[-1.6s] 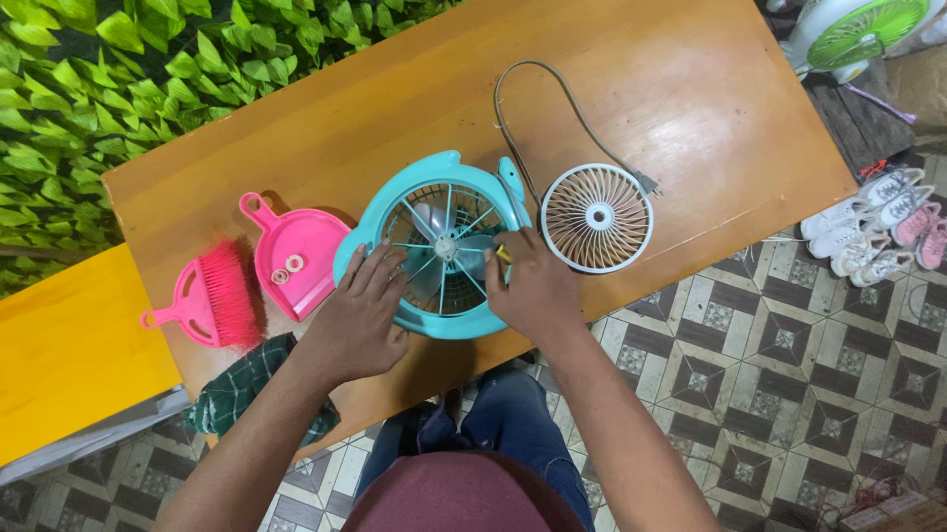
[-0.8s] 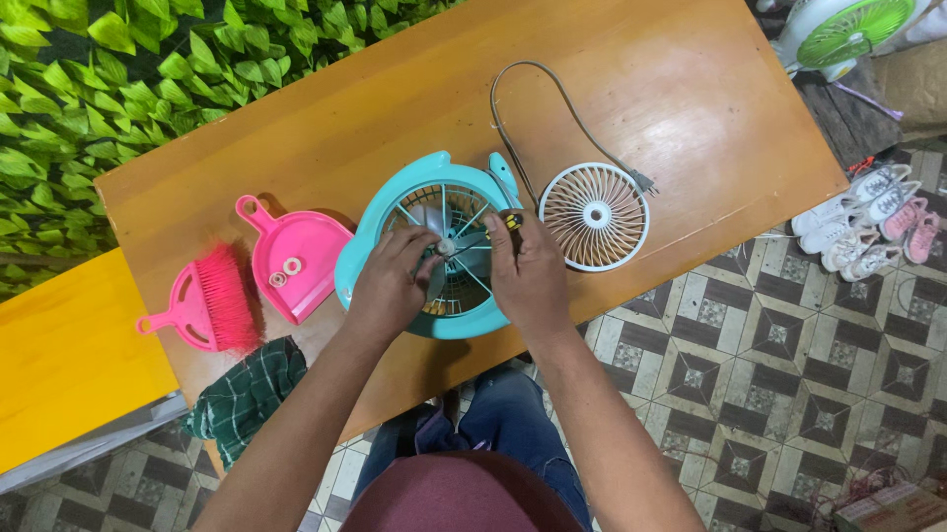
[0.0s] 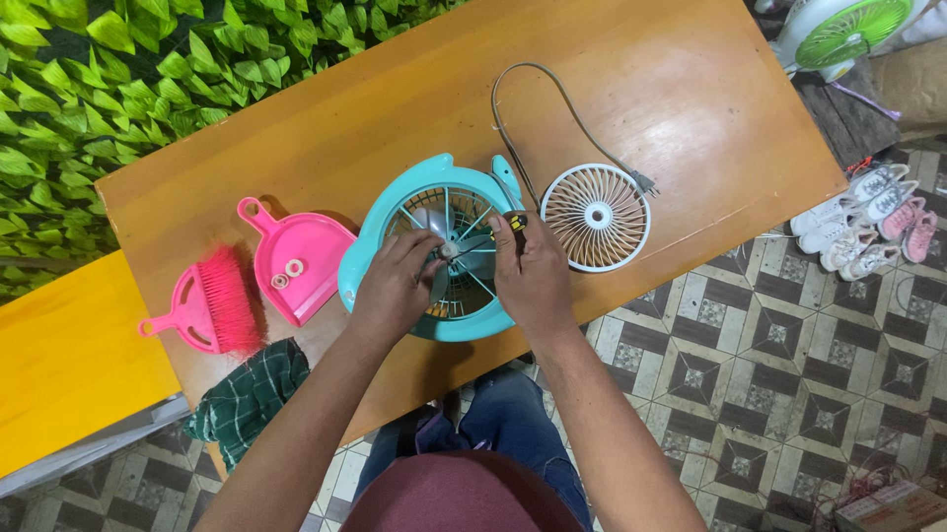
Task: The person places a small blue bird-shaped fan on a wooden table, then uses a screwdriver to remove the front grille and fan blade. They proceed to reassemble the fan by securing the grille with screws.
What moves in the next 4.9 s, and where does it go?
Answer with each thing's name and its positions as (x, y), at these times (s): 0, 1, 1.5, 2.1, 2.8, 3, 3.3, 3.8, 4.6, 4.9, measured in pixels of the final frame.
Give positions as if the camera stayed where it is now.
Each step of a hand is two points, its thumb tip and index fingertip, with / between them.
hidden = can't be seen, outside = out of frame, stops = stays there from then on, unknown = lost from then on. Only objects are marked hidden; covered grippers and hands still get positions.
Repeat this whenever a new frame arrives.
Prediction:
left hand: (438, 268)/(438, 243) (362, 240)/(352, 272) (364, 237)/(353, 271) (362, 237)/(354, 270) (367, 238)/(346, 244) (381, 248)/(362, 223) (424, 276)/(432, 258) (426, 281)/(429, 262) (444, 260)/(450, 252) (443, 259)/(453, 248)
right hand: (497, 221)/(502, 227) (449, 254)/(465, 250) (441, 241)/(466, 243) (440, 258)/(438, 217) (435, 266)/(449, 233) (444, 265)/(452, 242) (437, 267)/(441, 233) (432, 266)/(441, 234) (475, 265)/(475, 247) (481, 262)/(479, 244)

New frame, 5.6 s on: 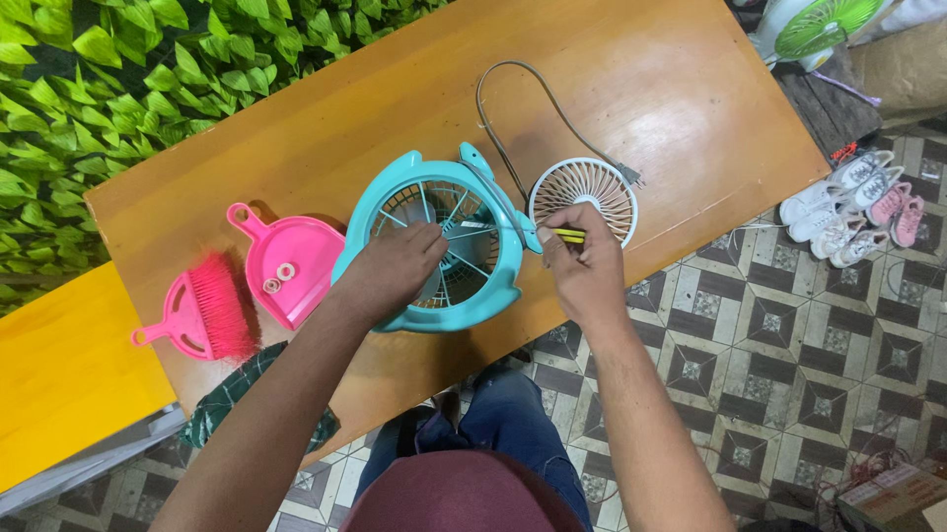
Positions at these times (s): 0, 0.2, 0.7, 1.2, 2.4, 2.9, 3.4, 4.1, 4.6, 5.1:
yellow and black screwdriver: (545, 232) (572, 227) (555, 224) (552, 205) (490, 208) (478, 216) (472, 217) (396, 219) (451, 229) (463, 228)
left hand: (415, 270)/(435, 244) (420, 268)/(430, 250) (434, 262)/(427, 250) (260, 283)/(252, 284) (377, 260)/(372, 233) (428, 276)/(419, 242) (427, 279)/(420, 244) (422, 283)/(417, 250) (427, 278)/(424, 243) (427, 276)/(423, 245)
right hand: (535, 232)/(544, 228) (563, 225)/(570, 224) (550, 239)/(550, 222) (553, 216)/(546, 203) (477, 214)/(480, 200) (458, 207)/(471, 217) (452, 212)/(465, 220) (391, 236)/(427, 231) (436, 219)/(457, 219) (452, 226)/(474, 235)

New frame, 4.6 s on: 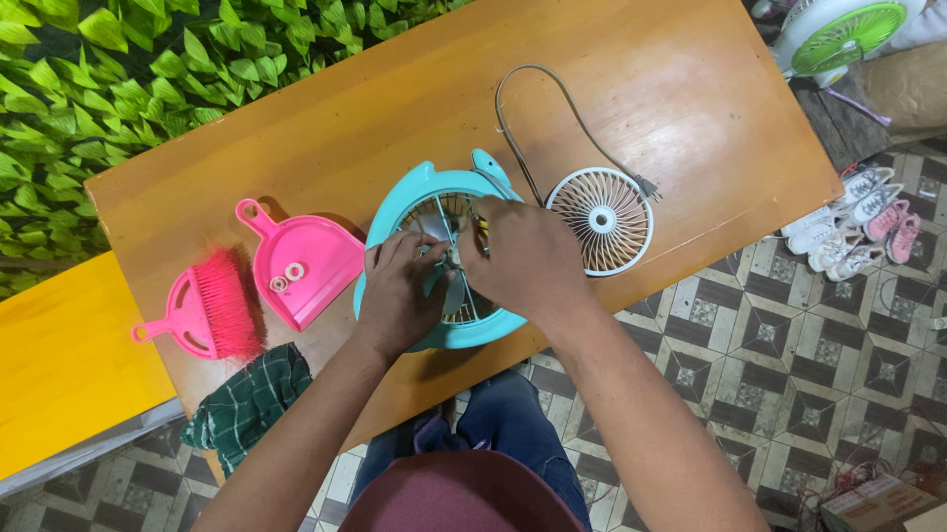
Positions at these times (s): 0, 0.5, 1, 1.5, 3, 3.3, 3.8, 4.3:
left hand: (447, 282)/(447, 247) (447, 280)/(445, 248) (444, 282)/(446, 246) (435, 285)/(438, 262) (365, 250)/(364, 232) (344, 271)/(360, 300) (362, 275)/(377, 292) (366, 278)/(372, 286)
right hand: (467, 225)/(487, 226) (482, 233)/(501, 243) (481, 235)/(502, 246) (441, 282)/(450, 244) (467, 253)/(467, 225) (459, 249)/(466, 230) (413, 230)/(439, 220) (452, 246)/(452, 219)

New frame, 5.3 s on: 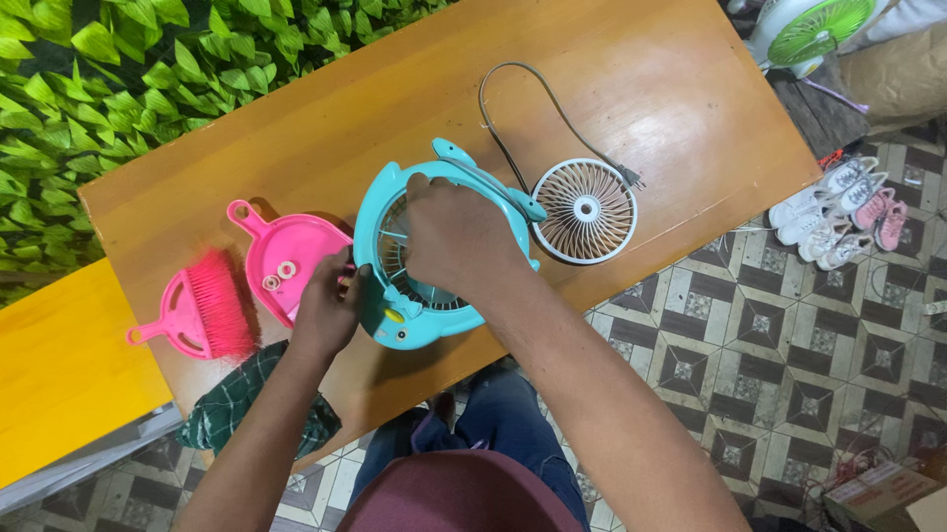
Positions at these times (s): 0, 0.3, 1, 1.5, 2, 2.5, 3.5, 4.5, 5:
turquoise bird-shaped fan: (442, 248) (442, 248) (439, 242) (439, 242) (439, 242) (439, 242) (439, 242) (427, 248) (420, 232)
yellow and black screwdriver: hidden (447, 211) (519, 222) (372, 241) (292, 316) (312, 277) (313, 262) stops
small translucent white hub cap: hidden hidden (442, 239) (312, 242) (282, 296) (290, 285) stops
left hand: (367, 271)/(360, 247) (399, 268)/(384, 223) (433, 253)/(443, 228) (314, 258)/(309, 234) (287, 306)/(278, 291) (295, 295)/(284, 280) (290, 301)/(252, 278) (364, 287)/(365, 286) (369, 284)/(348, 250)
right hand: (420, 241)/(428, 208) (437, 221)/(454, 199) (509, 219)/(512, 218) (380, 253)/(389, 245) (304, 338)/(311, 326) (328, 293)/(328, 277) (325, 361)/(324, 326) (480, 203)/(502, 175) (494, 238)/(501, 201)

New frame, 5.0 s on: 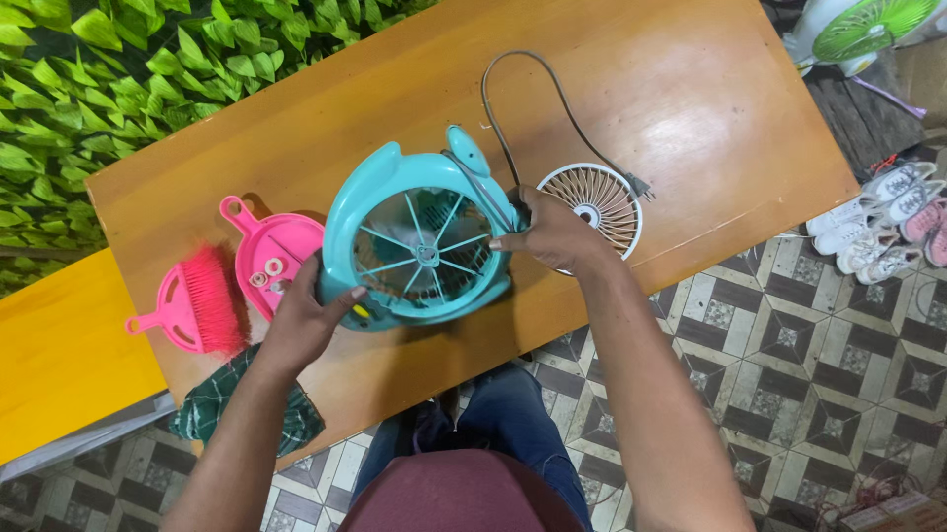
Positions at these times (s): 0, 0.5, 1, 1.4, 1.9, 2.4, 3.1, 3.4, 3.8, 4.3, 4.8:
turquoise bird-shaped fan: (416, 239) (423, 224) (440, 251) (440, 253) (433, 250) (434, 285) (437, 249) (441, 245) (441, 247) (434, 251) (434, 251)
yellow and black screwdriver: (294, 257) (294, 257) (294, 257) (294, 257) (294, 257) (294, 257) (294, 257) (294, 257) (294, 257) (294, 257) (317, 271)
left hand: (362, 291)/(343, 255) (369, 293)/(333, 253) (371, 311)/(352, 280) (373, 315)/(357, 285) (364, 319)/(350, 292) (364, 342)/(358, 326) (379, 317)/(388, 296) (385, 313)/(395, 293) (388, 313)/(393, 296) (289, 309)/(263, 279) (293, 334)/(279, 299)
right hand: (491, 249)/(502, 209) (500, 251)/(512, 203) (531, 296)/(545, 221) (509, 233)/(515, 234) (625, 245)/(609, 249) (553, 256)/(530, 263) (527, 253)/(526, 226) (523, 254)/(529, 223) (522, 262)/(531, 227) (500, 229)/(523, 188) (331, 302)/(322, 271)

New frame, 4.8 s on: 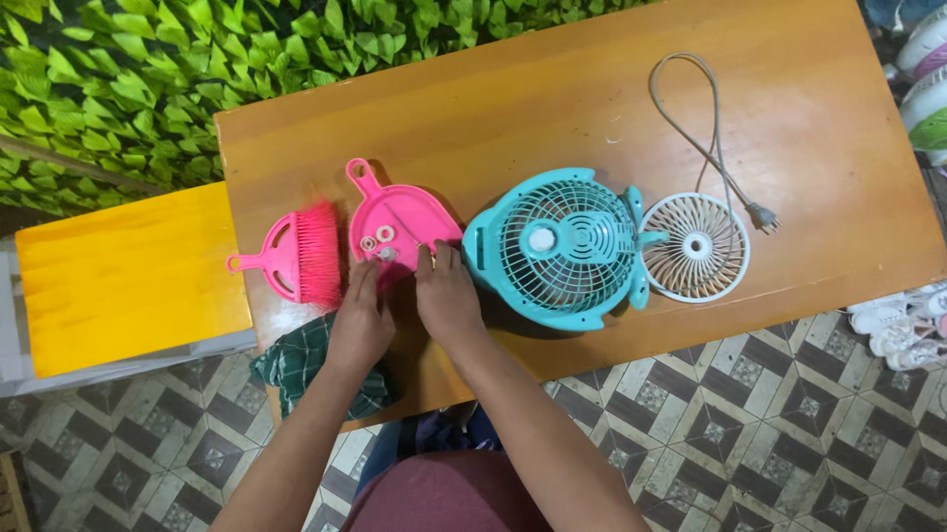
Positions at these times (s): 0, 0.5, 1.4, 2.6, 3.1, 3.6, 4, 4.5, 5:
yellow and black screwdriver: (422, 245) (419, 243) (571, 184) (579, 332) (513, 332) (507, 320) hidden hidden hidden
left hand: (382, 301)/(377, 265) (382, 306)/(378, 271) (430, 260)/(417, 232) (470, 305)/(473, 292) (469, 304)/(470, 284) (468, 306)/(472, 291) (452, 308)/(465, 299) (438, 295)/(450, 301) (455, 283)/(460, 280)
right hand: (425, 279)/(424, 247) (426, 278)/(425, 249) (581, 222)/(588, 201) (598, 345)/(595, 329) (523, 349)/(532, 331) (511, 334)/(521, 319) (470, 297)/(480, 285) (463, 306)/(474, 296) (461, 297)/(462, 289)

